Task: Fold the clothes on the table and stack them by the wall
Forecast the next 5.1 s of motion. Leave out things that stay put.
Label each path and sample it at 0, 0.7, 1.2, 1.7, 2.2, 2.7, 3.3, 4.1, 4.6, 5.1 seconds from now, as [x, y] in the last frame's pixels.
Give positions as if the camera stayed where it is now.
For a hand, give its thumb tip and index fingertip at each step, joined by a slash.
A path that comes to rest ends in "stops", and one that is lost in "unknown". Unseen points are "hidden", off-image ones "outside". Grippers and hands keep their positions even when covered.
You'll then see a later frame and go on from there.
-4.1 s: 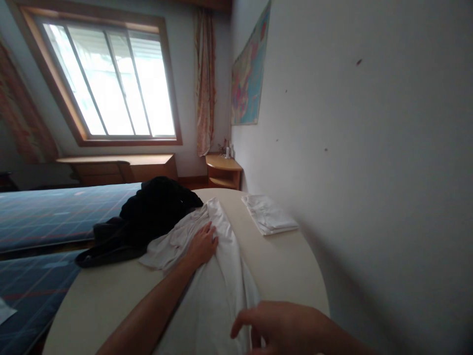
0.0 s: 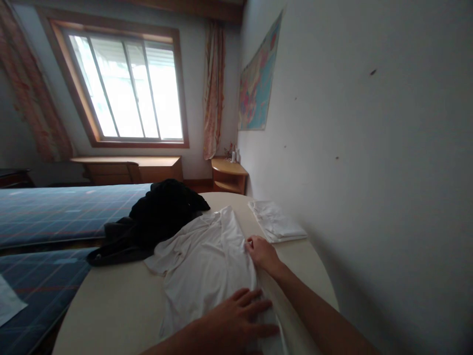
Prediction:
white short-sleeved T-shirt: [216, 268] [213, 262] [217, 262] [221, 264] [225, 266] [224, 267] [223, 265] [222, 259] stops
left hand: outside/[281, 332] [267, 342]/[281, 329] [260, 343]/[274, 327] [273, 349]/[284, 332] outside [176, 240]/[177, 232] [183, 236]/[189, 234] [168, 240]/[177, 226] [167, 234]/[169, 232] [180, 230]/[177, 214]
right hand: [247, 243]/[247, 243] [233, 230]/[231, 221] [232, 226]/[234, 222] [233, 230]/[236, 223] [234, 229]/[239, 222] [233, 230]/[239, 222] [221, 219]/[224, 222] [214, 216]/[214, 209] [213, 219]/[216, 214] [200, 232]/[203, 222]

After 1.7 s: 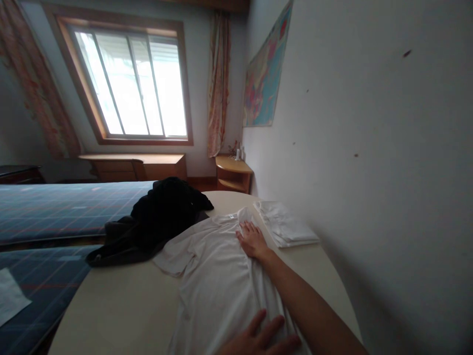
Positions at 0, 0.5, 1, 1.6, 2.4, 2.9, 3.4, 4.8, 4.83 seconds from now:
left hand: outside/[295, 350] outside [178, 242]/[179, 233] [185, 237]/[192, 236] [169, 241]/[179, 227] [169, 235]/[170, 234] [182, 232]/[179, 215] [197, 248]/[200, 243] [197, 248]/[200, 243]
right hand: [238, 232]/[241, 224] [239, 231]/[244, 223] [238, 232]/[244, 223] [225, 219]/[228, 222] [218, 216]/[217, 208] [217, 220]/[220, 214] [203, 233]/[207, 222] [222, 222]/[223, 221] [223, 222]/[223, 221]

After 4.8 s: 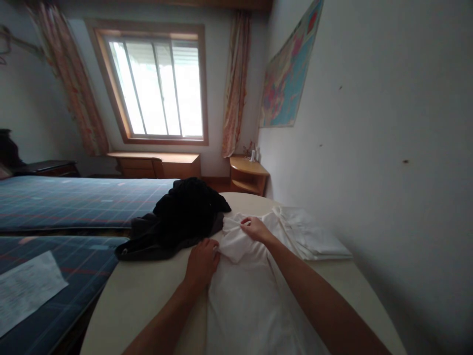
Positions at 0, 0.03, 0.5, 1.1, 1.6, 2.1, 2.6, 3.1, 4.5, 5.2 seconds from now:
white short-sleeved T-shirt: [250, 276] [250, 276] [250, 274] [250, 272] [251, 272] [250, 274] [254, 276] [262, 276] [266, 266] [271, 269]
left hand: [216, 252]/[218, 247] [215, 251]/[218, 247] [213, 251]/[222, 245] [212, 251]/[220, 248] [217, 249]/[220, 244] [215, 252]/[218, 239] [220, 257]/[222, 245] [236, 267]/[239, 261] [253, 295]/[260, 270] [257, 294]/[259, 270]
right hand: [241, 226]/[241, 225] [241, 227]/[241, 225] [228, 220]/[232, 222] [227, 218]/[227, 210] [227, 229]/[229, 221] [234, 225]/[236, 221] [216, 235]/[224, 227] [231, 226]/[224, 220] [238, 215]/[241, 216] [246, 234]/[244, 230]

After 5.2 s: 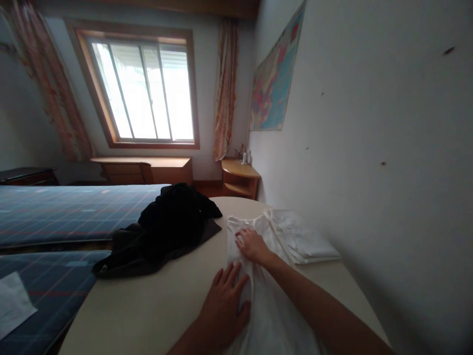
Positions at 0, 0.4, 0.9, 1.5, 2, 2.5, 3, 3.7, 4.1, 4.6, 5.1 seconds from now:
white short-sleeved T-shirt: [262, 276] [258, 277] [249, 260] [248, 268] [253, 273] [252, 275] [251, 275] [254, 276] [253, 274] [257, 275] [259, 279]
left hand: [248, 305]/[250, 278] [239, 295]/[241, 275] [222, 292]/[221, 287] [211, 326]/[217, 287] [231, 349]/[241, 294] outside [220, 283]/[227, 274] [239, 313]/[242, 320] [233, 328]/[243, 334] [251, 344]/[261, 348] outside
right hand: [237, 240]/[235, 236] [234, 247]/[235, 235] [231, 224]/[233, 218] [239, 291]/[233, 271] [239, 296]/[234, 295] [246, 308]/[232, 305] [240, 296]/[241, 293] [245, 240]/[246, 240] [242, 232]/[243, 233] [243, 235]/[243, 227] [250, 258]/[249, 243]

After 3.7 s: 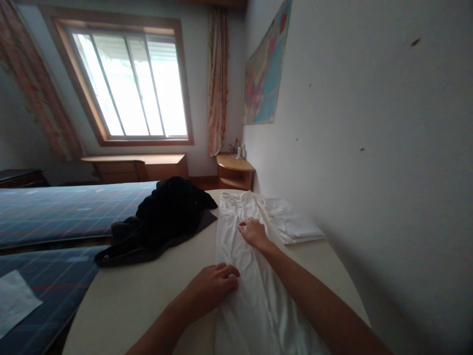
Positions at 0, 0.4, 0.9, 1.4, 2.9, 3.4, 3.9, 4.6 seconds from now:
left hand: [234, 286]/[237, 292] [229, 298]/[237, 302] [244, 310]/[253, 312] [250, 344]/[257, 338] outside outside/[266, 300] [260, 352]/[275, 324] [274, 350]/[285, 326]
right hand: [240, 226]/[240, 227] [236, 220]/[237, 222] [238, 223]/[238, 216] [244, 242]/[243, 229] [247, 266]/[249, 266] [250, 258]/[246, 244] [257, 245]/[252, 243] [267, 242]/[266, 244]

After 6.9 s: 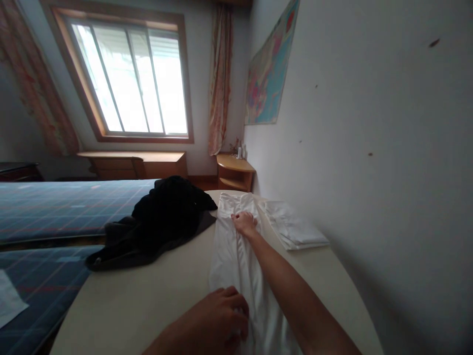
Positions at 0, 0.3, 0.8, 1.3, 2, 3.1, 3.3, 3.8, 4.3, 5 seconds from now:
white short-sleeved T-shirt: [244, 258] [243, 257] [245, 259] [245, 259] [244, 259] [246, 265] [245, 265] [246, 266] [247, 271] [243, 263]
left hand: [236, 343]/[244, 349] [243, 340]/[244, 345] outside outside [259, 353]/[255, 349] outside outside outside/[232, 347] outside [221, 237]/[228, 230]
right hand: [233, 215]/[235, 220] [236, 214]/[237, 215] [237, 216]/[239, 217] [243, 218]/[241, 219] [245, 216]/[241, 212] outside/[251, 351] outside/[244, 346] [262, 332]/[258, 334] outside [261, 240]/[251, 239]

